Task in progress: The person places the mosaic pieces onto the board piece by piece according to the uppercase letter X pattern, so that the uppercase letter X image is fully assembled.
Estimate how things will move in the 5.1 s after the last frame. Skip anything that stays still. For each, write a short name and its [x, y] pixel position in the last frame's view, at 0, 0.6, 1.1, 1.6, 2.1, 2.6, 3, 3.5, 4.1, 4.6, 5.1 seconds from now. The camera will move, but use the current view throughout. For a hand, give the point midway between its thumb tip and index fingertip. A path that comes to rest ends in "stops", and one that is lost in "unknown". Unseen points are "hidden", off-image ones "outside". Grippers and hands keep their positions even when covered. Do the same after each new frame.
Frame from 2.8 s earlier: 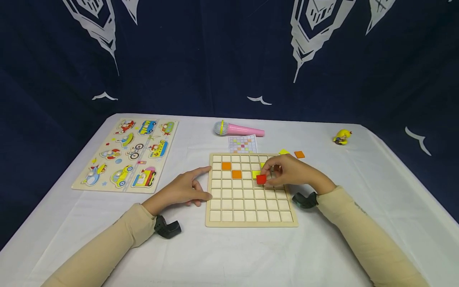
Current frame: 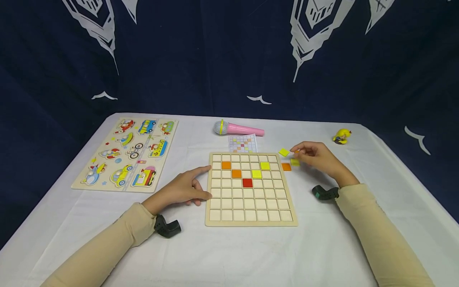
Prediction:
yellow square mosaic tile: [295, 162] [295, 162] [295, 162] [291, 161] [277, 164] [266, 171] [258, 175] [247, 182] [238, 190] stops
right hand: [297, 154] [302, 161] [303, 164] [299, 163] [285, 167] [274, 172] [265, 177] [255, 183] [247, 192] [246, 194] [255, 185]

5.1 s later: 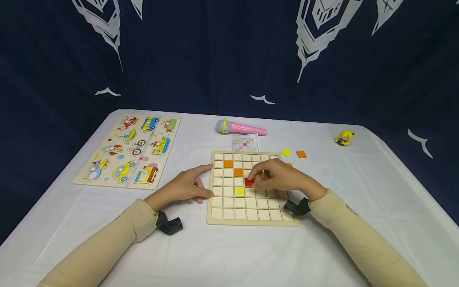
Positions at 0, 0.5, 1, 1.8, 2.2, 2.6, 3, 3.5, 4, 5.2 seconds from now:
orange square mosaic tile: [290, 165] [290, 165] [290, 165] [290, 165] [290, 165] [288, 167] [289, 167] [286, 166] [275, 175] [263, 191]
right hand: [258, 184] [275, 176] [290, 165] [299, 163] [297, 167] [297, 168] [298, 169] [295, 168] [284, 176] [273, 194]

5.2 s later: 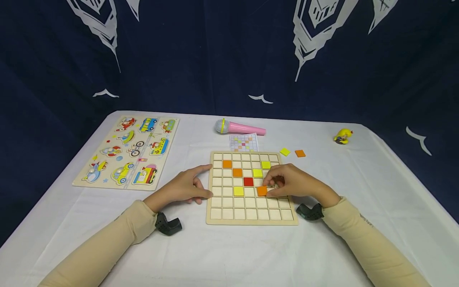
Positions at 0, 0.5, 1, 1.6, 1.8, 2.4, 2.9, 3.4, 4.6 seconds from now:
yellow square mosaic tile: [285, 151] [285, 151] [285, 151] [285, 151] [285, 151] [286, 151] [288, 157] [293, 165] [276, 168]
right hand: [272, 193] [270, 194] [271, 189] [287, 165] [291, 159] [293, 151] [295, 158] [300, 168] [284, 171]

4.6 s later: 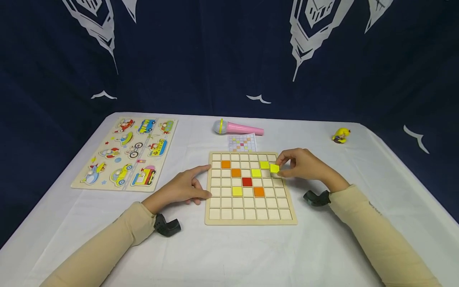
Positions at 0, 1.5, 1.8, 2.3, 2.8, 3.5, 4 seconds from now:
yellow square mosaic tile: [275, 168] [229, 202] stops
right hand: [282, 171] [240, 203] [237, 205] [242, 197] [272, 171] [306, 146] [310, 151]

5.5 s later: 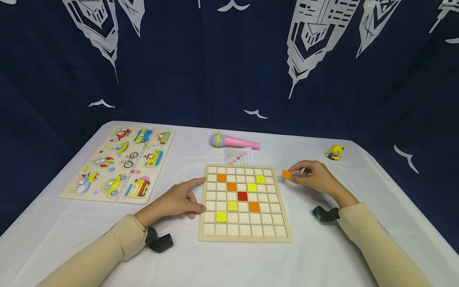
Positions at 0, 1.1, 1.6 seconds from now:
orange square mosaic tile: [287, 174] [274, 206] [269, 216]
right hand: [296, 176] [283, 210] [278, 219]

